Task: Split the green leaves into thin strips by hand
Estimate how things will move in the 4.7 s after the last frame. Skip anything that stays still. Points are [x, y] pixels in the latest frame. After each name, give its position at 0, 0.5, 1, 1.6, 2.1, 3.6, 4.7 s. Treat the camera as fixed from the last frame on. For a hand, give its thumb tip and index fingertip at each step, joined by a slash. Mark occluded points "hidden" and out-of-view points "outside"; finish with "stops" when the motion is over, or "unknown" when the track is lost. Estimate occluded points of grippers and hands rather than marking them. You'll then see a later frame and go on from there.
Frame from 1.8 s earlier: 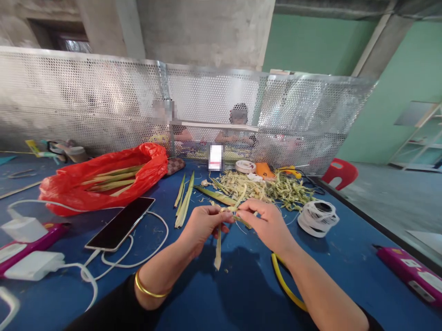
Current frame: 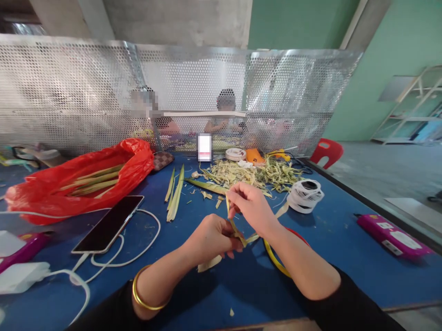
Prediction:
pale green split leaf: [235, 231] [235, 228] [229, 222] [228, 216] [209, 204] [217, 204] [218, 200]
left hand: [239, 245]/[244, 248] [247, 237]/[246, 241] [232, 214]/[239, 222] [231, 212]/[236, 222] [206, 189]/[213, 190] [219, 198]/[220, 208] [215, 194]/[219, 203]
right hand: [227, 191]/[231, 199] [229, 188]/[232, 196] [238, 183]/[235, 183] [227, 195]/[230, 205] [214, 213]/[219, 223] [232, 189]/[233, 197] [241, 181]/[240, 190]

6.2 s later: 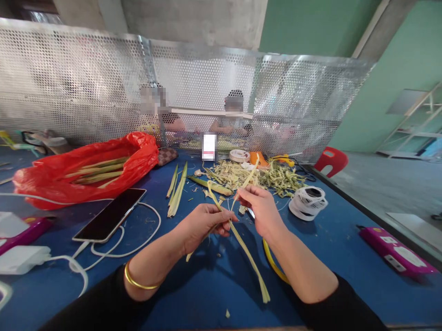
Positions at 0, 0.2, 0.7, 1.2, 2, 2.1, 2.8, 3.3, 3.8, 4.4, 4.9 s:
pale green split leaf: [230, 219] [230, 218] [229, 213] [225, 211] [224, 211] [224, 212] [226, 211] [215, 205] stops
left hand: [236, 213]/[237, 221] [235, 212]/[238, 219] [230, 207]/[232, 214] [229, 205]/[230, 213] [229, 207]/[232, 214] [230, 207]/[233, 215] [230, 207]/[232, 212] [218, 195]/[221, 196] unknown
right hand: [237, 189]/[240, 198] [238, 189]/[240, 198] [234, 192]/[238, 200] [229, 197]/[235, 205] [228, 198]/[233, 207] [228, 198]/[234, 206] [232, 192]/[235, 202] [223, 204]/[224, 209] [223, 204]/[222, 203] [225, 204]/[225, 209] [226, 202]/[225, 207]

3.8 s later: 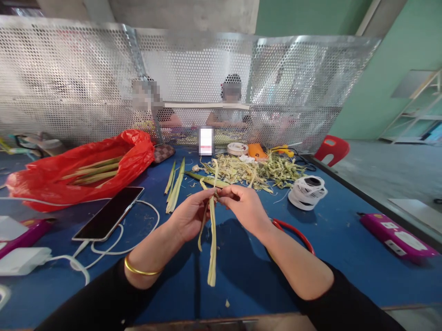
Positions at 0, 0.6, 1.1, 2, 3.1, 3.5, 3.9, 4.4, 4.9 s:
pale green split leaf: [213, 200] [213, 200] [214, 199] [215, 197] [221, 204] [221, 203] [217, 200] stops
right hand: [219, 199]/[219, 197] [222, 198]/[222, 203] [222, 196]/[222, 201] [230, 194]/[232, 201] [222, 195]/[225, 201] [222, 197]/[224, 200] [221, 195]/[219, 200] [227, 200]/[219, 200] [225, 199]/[221, 195]

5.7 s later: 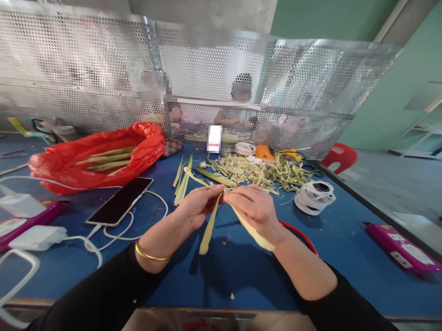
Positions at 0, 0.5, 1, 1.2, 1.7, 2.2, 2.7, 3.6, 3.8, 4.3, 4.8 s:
pale green split leaf: [224, 193] [221, 194] [223, 191] [225, 191] [226, 191] [225, 191] [225, 191] [228, 197] [227, 198] [232, 206] [227, 193]
left hand: [224, 188]/[224, 190] [223, 184]/[225, 186] [226, 185]/[226, 186] [227, 187]/[227, 190] [230, 188]/[229, 189] [228, 186]/[227, 189] [228, 186]/[227, 190] [228, 196]/[230, 198] [228, 197]/[230, 198] [237, 206]/[238, 206] [229, 191]/[229, 194]
right hand: [232, 200]/[223, 202] [224, 205]/[224, 206] [228, 198]/[227, 195] [228, 196]/[227, 195] [227, 195]/[224, 187] [233, 200]/[224, 194] [235, 199]/[225, 197] [237, 192]/[231, 178] [238, 191]/[231, 178] [237, 193]/[229, 181] [233, 192]/[230, 190]

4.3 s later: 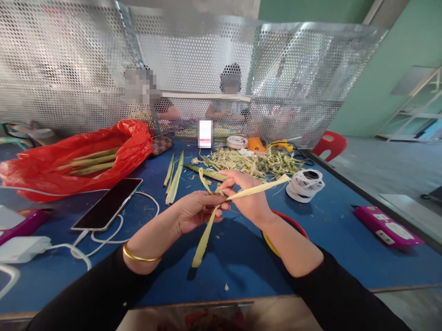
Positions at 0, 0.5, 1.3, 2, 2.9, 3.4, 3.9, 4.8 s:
pale green split leaf: [222, 200] [216, 188] [219, 191] [219, 192] [217, 184] [213, 190] [209, 184] [206, 185]
left hand: [227, 200]/[228, 200] [219, 186]/[220, 189] [225, 190]/[222, 196] [226, 193]/[226, 196] [220, 187]/[222, 189] [218, 193]/[221, 189] [214, 180]/[215, 184] [210, 178]/[214, 184]
right hand: [227, 188]/[217, 175] [222, 187]/[220, 185] [220, 186]/[221, 190] [220, 186]/[221, 191] [223, 185]/[222, 180] [219, 191]/[213, 194] [219, 189]/[220, 185] [223, 192]/[230, 202]

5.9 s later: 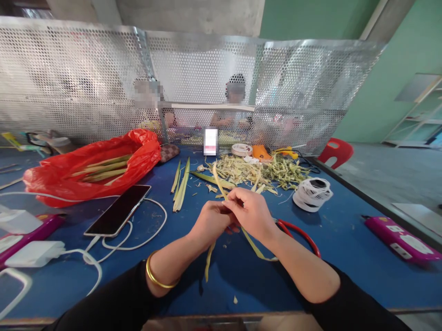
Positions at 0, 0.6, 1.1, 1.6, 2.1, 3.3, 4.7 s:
pale green split leaf: [229, 204] [220, 200] [213, 195] [222, 199] [228, 199] [230, 197] [234, 198]
left hand: [236, 217]/[240, 222] [228, 197]/[228, 200] unknown
right hand: [227, 200]/[230, 206] [226, 204]/[224, 210] [217, 220]/[216, 221] [229, 198]/[230, 203] [229, 192]/[232, 201] [232, 194]/[239, 206] [235, 196]/[238, 202]

